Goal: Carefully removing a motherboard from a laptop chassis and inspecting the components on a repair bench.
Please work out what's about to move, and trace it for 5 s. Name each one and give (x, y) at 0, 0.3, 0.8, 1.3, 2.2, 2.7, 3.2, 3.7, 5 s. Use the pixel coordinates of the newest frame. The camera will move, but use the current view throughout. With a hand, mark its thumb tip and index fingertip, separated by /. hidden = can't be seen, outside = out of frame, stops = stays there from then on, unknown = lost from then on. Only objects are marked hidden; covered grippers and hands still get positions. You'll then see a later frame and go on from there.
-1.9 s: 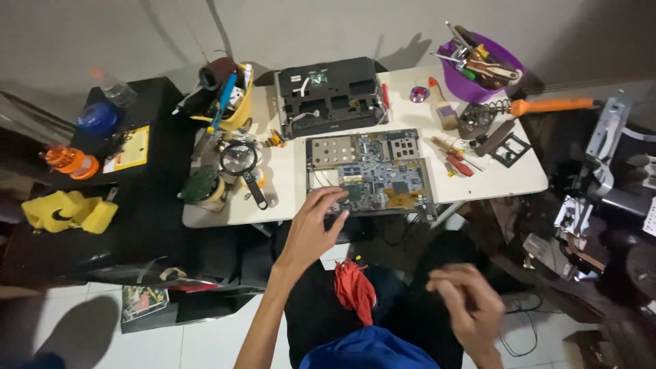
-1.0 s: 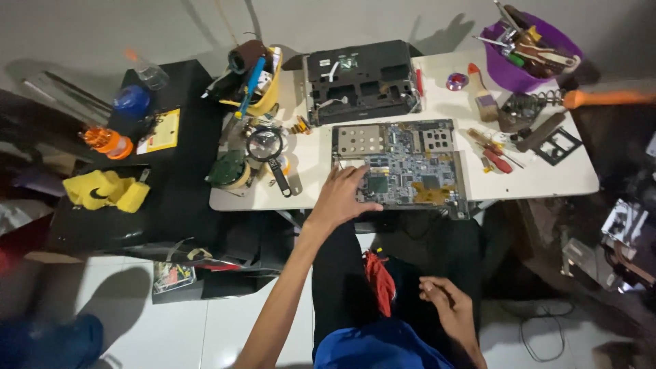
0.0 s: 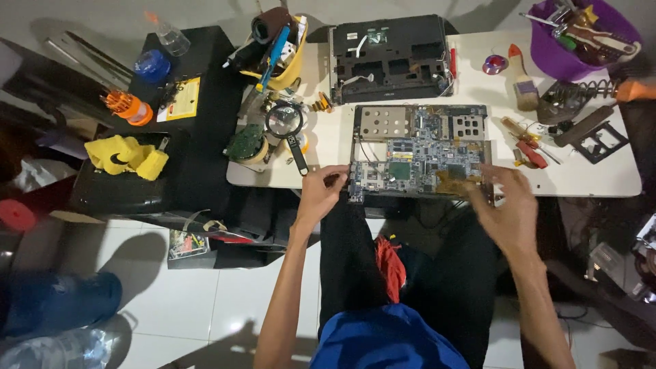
left hand: (343, 175)/(348, 166) (346, 171)/(352, 157) (348, 157)/(346, 151) (344, 163)/(349, 148) (412, 158)/(389, 151) (405, 155)/(388, 159) (397, 153)/(386, 147) (389, 157)/(386, 148) (343, 171)/(352, 165)
right hand: (465, 185)/(477, 170) (386, 201)/(385, 162) (376, 202)/(377, 163) (377, 197)/(379, 162) (483, 144)/(485, 135) (490, 141)/(484, 136) (487, 148)/(484, 139) (494, 154)/(494, 141) (474, 196)/(491, 179)

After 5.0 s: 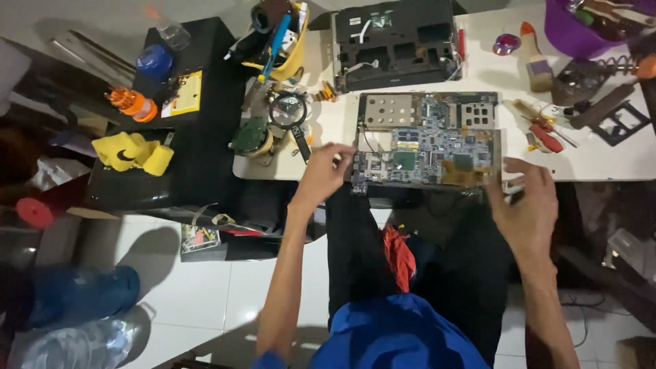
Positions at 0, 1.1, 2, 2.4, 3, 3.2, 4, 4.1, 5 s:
left hand: (348, 160)/(357, 153) (350, 171)/(353, 164) (346, 164)/(352, 160) (361, 162)/(356, 158) stops
right hand: (483, 181)/(501, 164) (373, 191)/(365, 150) (369, 185)/(363, 147) (368, 180)/(361, 140) (444, 162)/(446, 142) (508, 182)/(517, 167) (500, 179)/(497, 177) stops

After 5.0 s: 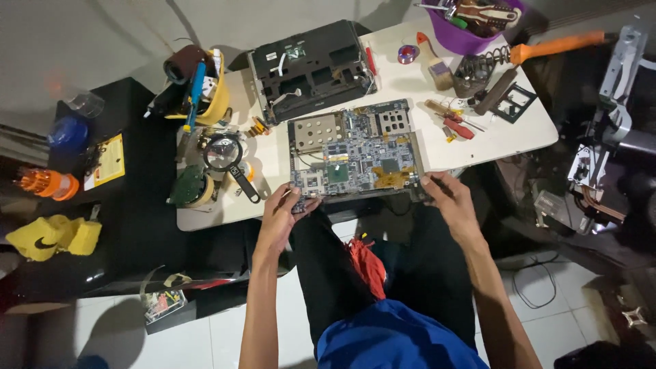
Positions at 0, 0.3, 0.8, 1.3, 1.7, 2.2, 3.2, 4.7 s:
tan-handled screwdriver: (451, 114) (451, 114) (451, 114) (451, 114) (451, 114) (451, 114) (485, 100) (433, 127)
left hand: (298, 188)/(302, 181) (298, 186)/(299, 179) (297, 188)/(293, 180) (289, 182)/(288, 180) (285, 178)/(283, 178) (292, 183)/(286, 187) (306, 187)/(288, 189) (306, 184)/(294, 183)
right hand: (419, 175)/(419, 175) (416, 181)/(416, 182) (417, 186)/(417, 189) (408, 201)/(410, 199) (402, 206)/(405, 203) (431, 177)/(433, 175) (506, 97)/(503, 99) (431, 131)/(426, 126)

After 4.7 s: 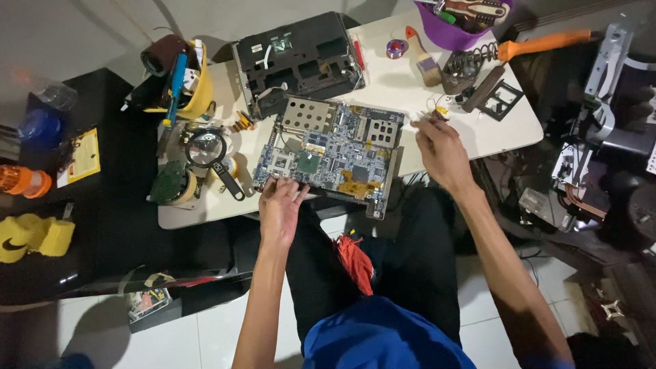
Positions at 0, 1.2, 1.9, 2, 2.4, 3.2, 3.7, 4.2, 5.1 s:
laptop motherboard with metal frame: (333, 152) (334, 152) (332, 152) (332, 153) (339, 161) stops
tan-handled screwdriver: (420, 126) (419, 144) (419, 141) (419, 144) (422, 163) (412, 191) (403, 198) (401, 207) (382, 229)
left hand: (292, 183)/(279, 182) (291, 182)/(278, 181) (293, 182)/(281, 183) (292, 182)/(280, 183) (290, 178)/(277, 182) (286, 178)/(276, 168) (284, 179)/(273, 168) (288, 180)/(274, 171) (287, 180)/(278, 171)
right hand: (418, 130)/(413, 125) (410, 146)/(406, 138) (408, 144)/(405, 138) (408, 145)/(402, 140) (416, 166)/(407, 158) (393, 195)/(409, 203) (383, 200)/(389, 212) (382, 205)/(383, 217) (383, 235)/(388, 237)

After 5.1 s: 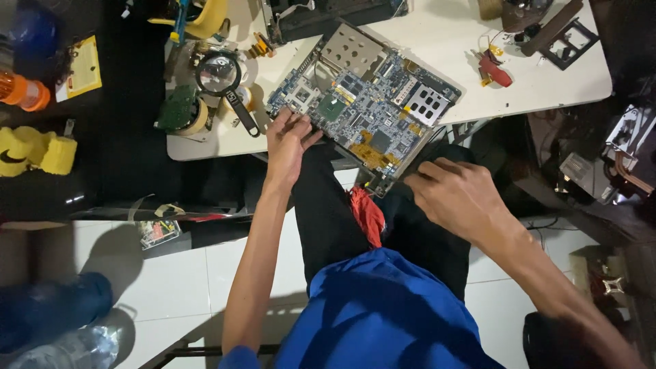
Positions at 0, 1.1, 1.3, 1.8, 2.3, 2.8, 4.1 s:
tan-handled screwdriver: (412, 181) (409, 187) (410, 187) (416, 193) (421, 191) (442, 183) (464, 82)
left hand: (308, 119)/(298, 108) (311, 118)/(290, 109) (311, 117)/(291, 108) (313, 113)/(290, 106) (317, 110)/(300, 109) (313, 108)/(295, 99) (315, 99)/(285, 91)
right hand: (413, 188)/(417, 190) (409, 190)/(408, 191) (409, 191)/(409, 191) (409, 194)/(405, 190) (413, 195)/(411, 189) (428, 181)/(425, 189) (446, 90)/(456, 97)

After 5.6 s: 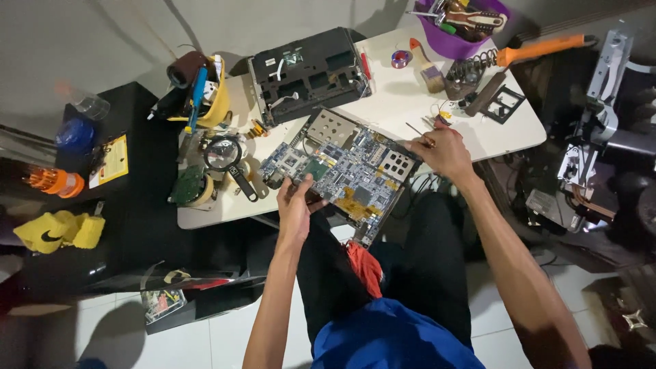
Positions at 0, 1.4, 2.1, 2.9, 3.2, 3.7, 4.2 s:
laptop motherboard with metal frame: (346, 172) (346, 175) (351, 180) (356, 185) (358, 185) (354, 188) (350, 192)
tan-handled screwdriver: (425, 138) (422, 150) (439, 178) (449, 184) (452, 183) (443, 187) (446, 196)
left hand: (312, 173)/(290, 177) (311, 177)/(286, 181) (315, 192)/(301, 180) (303, 203)/(300, 198) (310, 203)/(304, 189) (310, 207)/(303, 197) (310, 208)/(303, 195)
right hand: (403, 146)/(429, 154) (411, 151)/(418, 157) (422, 175)/(423, 179) (430, 181)/(431, 188) (433, 177)/(429, 186) (428, 181)/(424, 192) (423, 197)/(421, 196)

